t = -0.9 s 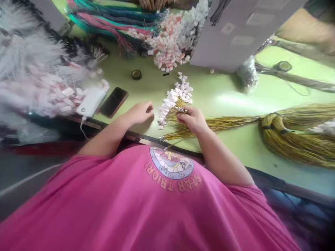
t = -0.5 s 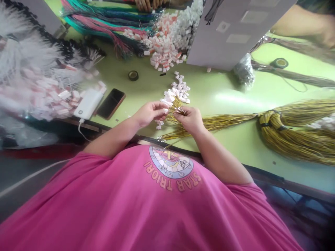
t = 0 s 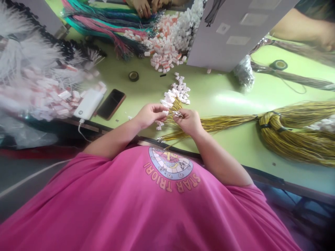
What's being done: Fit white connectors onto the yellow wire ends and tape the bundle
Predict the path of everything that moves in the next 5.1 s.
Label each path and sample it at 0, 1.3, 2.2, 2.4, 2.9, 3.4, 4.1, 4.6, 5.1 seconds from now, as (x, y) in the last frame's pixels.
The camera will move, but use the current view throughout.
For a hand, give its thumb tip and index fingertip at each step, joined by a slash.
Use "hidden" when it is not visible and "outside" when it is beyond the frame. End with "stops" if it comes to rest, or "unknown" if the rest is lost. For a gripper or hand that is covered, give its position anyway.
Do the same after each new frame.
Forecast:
small pile of loose white connectors: (181, 88) (181, 88) (181, 88) (181, 88) (181, 88) (181, 88) (182, 84) (153, 89) (149, 94)
left hand: (168, 115)/(168, 112) (168, 110)/(168, 112) (170, 115)/(171, 111) (170, 115)/(171, 110) (172, 115)/(173, 112) (165, 97)/(169, 94) (188, 105)/(197, 101) (161, 97)/(167, 94) (171, 89)/(176, 88)
right hand: (174, 116)/(178, 121) (175, 114)/(176, 119) (173, 114)/(178, 120) (173, 115)/(178, 120) (173, 113)/(177, 120) (183, 104)/(182, 110) (180, 108)/(179, 114) stops

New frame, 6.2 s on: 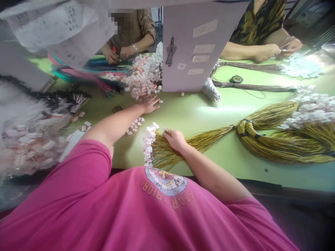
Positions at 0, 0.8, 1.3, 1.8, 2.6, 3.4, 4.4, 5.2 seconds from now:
left hand: (159, 107)/(159, 99) (164, 101)/(162, 92) (143, 114)/(146, 111) (143, 106)/(143, 107) (161, 136)/(164, 126) (143, 121)/(145, 113) (153, 132)/(154, 135) (156, 140)/(155, 137)
right hand: (164, 133)/(166, 139) (163, 134)/(166, 139) (163, 134)/(166, 139) (163, 133)/(167, 139) (168, 128)/(168, 131) (176, 124)/(176, 121) (161, 138)/(163, 140) (162, 141)/(166, 144)

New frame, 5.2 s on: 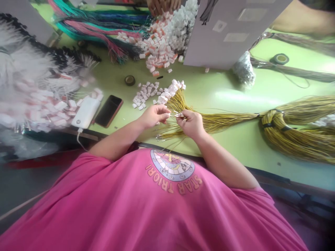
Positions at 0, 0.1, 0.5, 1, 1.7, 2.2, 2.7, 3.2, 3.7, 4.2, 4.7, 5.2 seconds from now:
left hand: (170, 116)/(169, 114) (171, 118)/(170, 115) (174, 119)/(171, 118) (158, 108)/(160, 103) (169, 114)/(168, 112) (171, 116)/(170, 113) (173, 120)/(171, 119) (142, 106)/(142, 104) (147, 109)/(148, 106) (169, 117)/(169, 114) (173, 121)/(173, 119) (173, 120)/(171, 118)
right hand: (178, 118)/(181, 122) (177, 119)/(181, 123) (174, 120)/(177, 124) (178, 113)/(177, 112) (177, 116)/(178, 118) (177, 116)/(180, 120) (175, 121)/(177, 125) (177, 115)/(176, 116) (177, 116)/(177, 117) (175, 118)/(176, 123) stops

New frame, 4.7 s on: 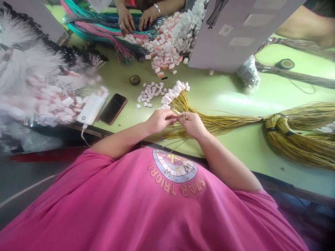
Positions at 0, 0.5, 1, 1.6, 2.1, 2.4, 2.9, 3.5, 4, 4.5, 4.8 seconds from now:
left hand: (176, 121)/(177, 119) (176, 120)/(174, 118) (176, 120)/(175, 118) (174, 120)/(172, 116) (163, 114)/(164, 112) (150, 105)/(152, 107) (173, 118)/(173, 114) (173, 114)/(169, 111) (173, 116)/(172, 114) (177, 119)/(172, 118) (177, 119)/(172, 118)
right hand: (177, 118)/(178, 122) (177, 117)/(177, 122) (175, 118)/(176, 122) (178, 118)/(179, 122) (181, 114)/(178, 115) (179, 116)/(178, 117) (179, 119)/(178, 121) (177, 119)/(175, 117) (179, 120)/(180, 124) (176, 122)/(178, 125) (176, 120)/(177, 123)

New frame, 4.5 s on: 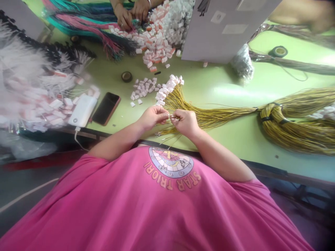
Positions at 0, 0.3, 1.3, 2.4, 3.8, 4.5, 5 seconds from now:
left hand: (172, 115)/(167, 115) (172, 115)/(168, 114) (145, 104)/(148, 99) (169, 119)/(167, 116) (166, 118)/(164, 111) (170, 122)/(168, 116) (134, 127)/(135, 126)
right hand: (172, 118)/(174, 121) (172, 116)/(173, 119) (175, 111)/(172, 112) (170, 116)/(171, 119) (174, 116)/(170, 117) (170, 120)/(167, 120) (173, 115)/(170, 111)

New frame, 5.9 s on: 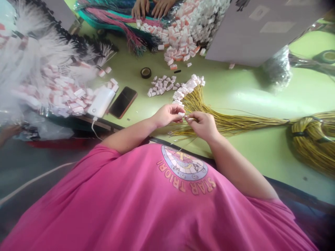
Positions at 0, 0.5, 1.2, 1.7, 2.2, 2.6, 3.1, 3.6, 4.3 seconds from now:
left hand: (186, 118)/(183, 114) (187, 117)/(183, 113) (186, 119)/(185, 116) (185, 117)/(185, 116) (153, 95)/(152, 95) (186, 111)/(185, 111) (185, 113)/(184, 110) (186, 114)/(184, 111) (153, 89)/(151, 89)
right hand: (187, 120)/(185, 121) (187, 118)/(185, 122) (187, 118)/(187, 122) (188, 116)/(187, 120) (192, 114)/(189, 115) (191, 116)/(190, 119) (190, 118)/(188, 120) (189, 118)/(188, 119) (193, 113)/(190, 113)

